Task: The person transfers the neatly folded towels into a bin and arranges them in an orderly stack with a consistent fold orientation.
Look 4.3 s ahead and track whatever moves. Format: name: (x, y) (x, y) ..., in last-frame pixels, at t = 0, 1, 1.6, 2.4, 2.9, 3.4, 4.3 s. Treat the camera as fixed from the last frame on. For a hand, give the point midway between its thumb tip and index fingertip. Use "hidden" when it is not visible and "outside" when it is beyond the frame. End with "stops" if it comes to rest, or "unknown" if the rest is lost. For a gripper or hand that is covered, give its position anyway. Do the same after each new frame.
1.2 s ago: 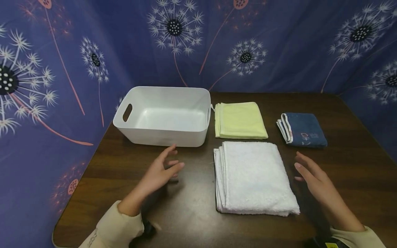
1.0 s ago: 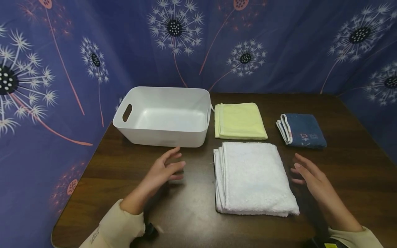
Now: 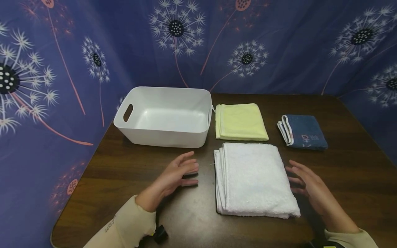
left hand: (199, 159) (220, 168) (225, 170) (226, 170) (225, 169) (225, 166) (222, 159)
right hand: (296, 165) (290, 169) (287, 169) (287, 169) (286, 169) (284, 170) (286, 166)

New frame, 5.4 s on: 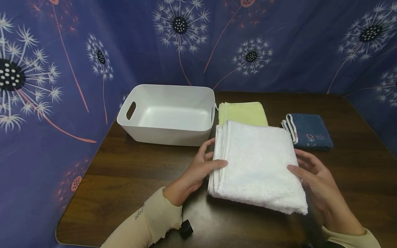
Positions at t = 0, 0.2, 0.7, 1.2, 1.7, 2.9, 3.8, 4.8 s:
white folded towel: (256, 165) (257, 164) (256, 161) (256, 158) (254, 154) (246, 146) (240, 139) (234, 134)
left hand: (224, 150) (224, 148) (223, 145) (222, 142) (219, 137) (212, 130) (205, 124) (200, 119)
right hand: (297, 159) (297, 158) (299, 154) (300, 151) (299, 146) (290, 138) (284, 130) (277, 124)

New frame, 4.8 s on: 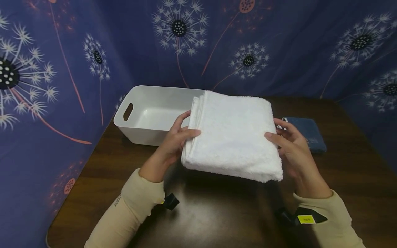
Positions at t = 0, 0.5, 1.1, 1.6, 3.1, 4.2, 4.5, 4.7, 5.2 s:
white folded towel: (232, 135) (228, 132) (225, 130) (223, 128) (211, 117) (204, 111) (201, 111) (199, 110) (195, 109)
left hand: (199, 120) (195, 117) (193, 115) (193, 113) (181, 104) (174, 100) (172, 99) (170, 98) (166, 97)
right hand: (274, 126) (270, 123) (267, 120) (265, 119) (251, 108) (244, 102) (242, 102) (240, 101) (236, 100)

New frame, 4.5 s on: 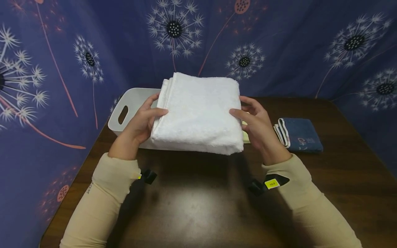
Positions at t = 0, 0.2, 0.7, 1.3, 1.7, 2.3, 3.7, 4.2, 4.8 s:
white folded towel: (198, 113) (196, 113) (192, 111) (187, 109) (185, 107) (180, 105) (171, 100) (165, 99) (163, 98)
left hand: (168, 101) (165, 100) (162, 99) (158, 97) (155, 94) (152, 93) (144, 89) (139, 88) (137, 87)
right hand: (239, 103) (237, 102) (233, 101) (229, 99) (226, 97) (221, 94) (209, 91) (203, 90) (201, 90)

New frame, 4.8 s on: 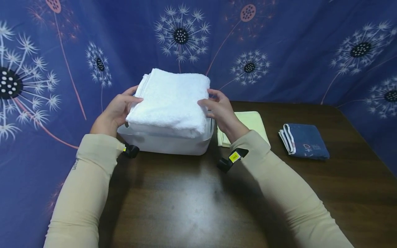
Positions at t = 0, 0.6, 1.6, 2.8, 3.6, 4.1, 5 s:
white folded towel: (169, 102) (170, 103) (166, 107) (166, 110) (166, 115) (170, 123) (170, 123)
left hand: (145, 91) (145, 93) (143, 98) (144, 103) (145, 110) (140, 106) (157, 102)
right hand: (206, 95) (205, 97) (201, 102) (199, 106) (197, 112) (200, 107) (216, 101)

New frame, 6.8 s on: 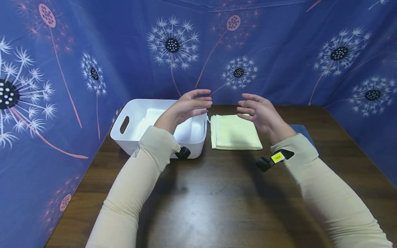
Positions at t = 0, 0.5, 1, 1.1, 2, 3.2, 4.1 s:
left hand: (214, 97) (228, 100) (231, 103) (232, 104) (239, 114) (233, 125) (224, 127)
right hand: (247, 98) (255, 97) (262, 98) (263, 99) (270, 105) (270, 116) (270, 122)

